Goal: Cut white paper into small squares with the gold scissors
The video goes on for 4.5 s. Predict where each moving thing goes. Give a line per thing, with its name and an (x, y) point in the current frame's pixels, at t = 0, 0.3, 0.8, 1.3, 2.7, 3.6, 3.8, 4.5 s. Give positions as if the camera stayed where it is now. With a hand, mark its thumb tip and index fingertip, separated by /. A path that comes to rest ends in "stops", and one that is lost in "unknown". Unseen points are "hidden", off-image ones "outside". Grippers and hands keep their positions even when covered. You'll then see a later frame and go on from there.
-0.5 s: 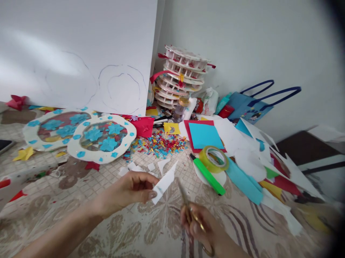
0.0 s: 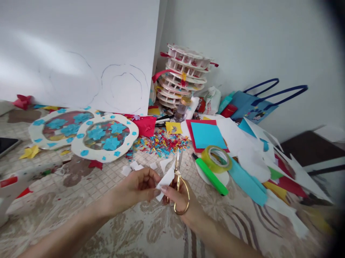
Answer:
gold scissors: (178, 182) (179, 180) (181, 182) (182, 182) (171, 204) (167, 207) (167, 206) (179, 221)
white paper strip: (166, 181) (168, 177) (168, 178) (168, 178) (163, 174) (162, 175) (162, 175) (162, 172)
left hand: (164, 191)/(160, 185) (164, 182)/(162, 183) (166, 187)/(160, 189) (165, 185)/(160, 188) (159, 177)/(153, 179) (159, 176)/(152, 179) (157, 175)/(151, 178) (156, 173)/(150, 176)
right hand: (162, 187)/(161, 188) (166, 178)/(164, 181) (165, 180)/(165, 180) (167, 179)/(165, 183) (170, 209)/(163, 216) (154, 211)/(160, 220) (154, 211)/(161, 220) (169, 174)/(166, 169)

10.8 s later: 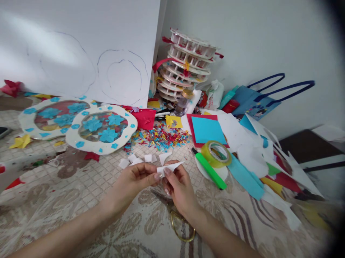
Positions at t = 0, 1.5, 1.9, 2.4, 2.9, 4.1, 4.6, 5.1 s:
gold scissors: (177, 216) hidden (172, 209) (168, 209) (170, 214) (168, 222) stops
white paper strip: (165, 170) (165, 169) (165, 174) (163, 174) (151, 162) (141, 149) (146, 153) (146, 156)
curved white paper scrap: (163, 157) (163, 157) (163, 157) (163, 157) (163, 157) (202, 192) hidden hidden
pointed white paper scrap: hidden hidden hidden hidden (181, 167) (181, 167) (181, 167) (225, 218)
left hand: (161, 175)/(161, 175) (159, 171)/(156, 173) (162, 177)/(158, 178) (160, 176)/(157, 177) (153, 163)/(148, 164) (143, 151)/(137, 153) (146, 155)/(140, 156) (147, 158)/(141, 158)

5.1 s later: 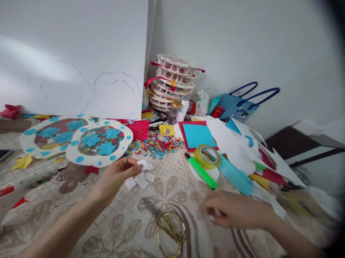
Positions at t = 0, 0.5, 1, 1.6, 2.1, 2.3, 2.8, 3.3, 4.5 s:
white paper strip: (142, 164) (144, 165) (144, 165) (144, 166) (134, 168) hidden hidden hidden hidden
pile of small white paper squares: (141, 178) (141, 178) (141, 178) (141, 178) (141, 178) (137, 177) (140, 178) (141, 179) (144, 170)
green utility knife: (203, 173) (199, 169) (196, 166) (197, 158) (198, 162) stops
small white paper square: hidden hidden hidden hidden hidden hidden hidden (132, 173) (152, 182)
left hand: (142, 166)/(138, 167) (145, 167)/(140, 167) (144, 168)/(140, 167) (144, 167)/(140, 167) (138, 169)/(140, 166) (130, 182)/(133, 160) (133, 185)/(138, 168) (133, 175)/(136, 173) (153, 185)/(151, 180)
right hand: (216, 214)/(209, 215) (201, 176)/(202, 171) (194, 166)/(191, 170) (200, 165)/(199, 153) (160, 172)/(156, 165) (153, 194)/(152, 167) (152, 190)/(148, 166) (153, 191)/(148, 173) (156, 181)/(158, 187)

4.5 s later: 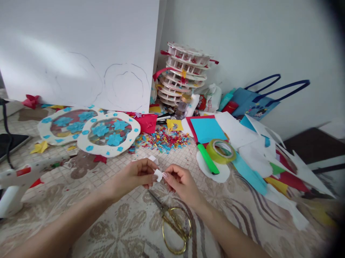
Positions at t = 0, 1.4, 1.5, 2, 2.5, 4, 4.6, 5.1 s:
gold scissors: (172, 220) (173, 214) (181, 206) (180, 205) (177, 204) (196, 206) (197, 203) (184, 214)
pile of small white paper squares: (152, 162) (152, 162) (152, 162) (152, 162) (152, 162) (152, 162) (149, 172) (144, 168)
small white paper square: (159, 175) (156, 169) (155, 166) (158, 174) (159, 175) (147, 161) hidden hidden
left hand: (159, 178)/(158, 173) (156, 171)/(155, 172) (155, 168)/(154, 170) (160, 176)/(158, 176) (161, 177)/(159, 178) (149, 161)/(149, 161) (149, 166)/(153, 164) (163, 195)/(160, 204)
right hand: (163, 174)/(165, 180) (189, 227)/(177, 215) (189, 220)/(181, 210) (178, 219)/(182, 207) (169, 211)/(178, 209) (195, 212)/(196, 209) (197, 210)/(198, 204) (182, 230)/(188, 213)

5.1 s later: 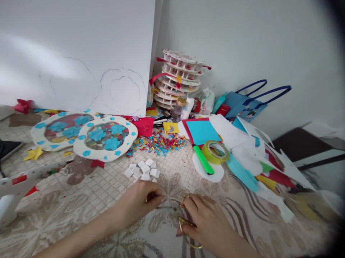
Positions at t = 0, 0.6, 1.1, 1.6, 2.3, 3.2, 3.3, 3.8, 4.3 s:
gold scissors: (182, 215) (177, 210) (179, 214) stops
pile of small white paper squares: (143, 171) (143, 171) (143, 171) (143, 174) (144, 173) (146, 175) (146, 176) (144, 178) (144, 179)
left hand: (161, 197)/(159, 205) (173, 206)/(169, 218) (162, 192)/(166, 195) (128, 175)/(140, 171) (136, 187)/(139, 180) (139, 191)/(146, 186) (141, 194)/(146, 185) (140, 168)/(143, 170) (136, 167)/(147, 165)
right hand: (180, 230)/(186, 213) (178, 216)/(174, 202) (205, 221)/(208, 230) (228, 238)/(214, 224) (175, 176)/(172, 179) (174, 176)/(171, 179) (174, 176)/(171, 179) (170, 178)/(163, 174) (164, 181)/(157, 177)

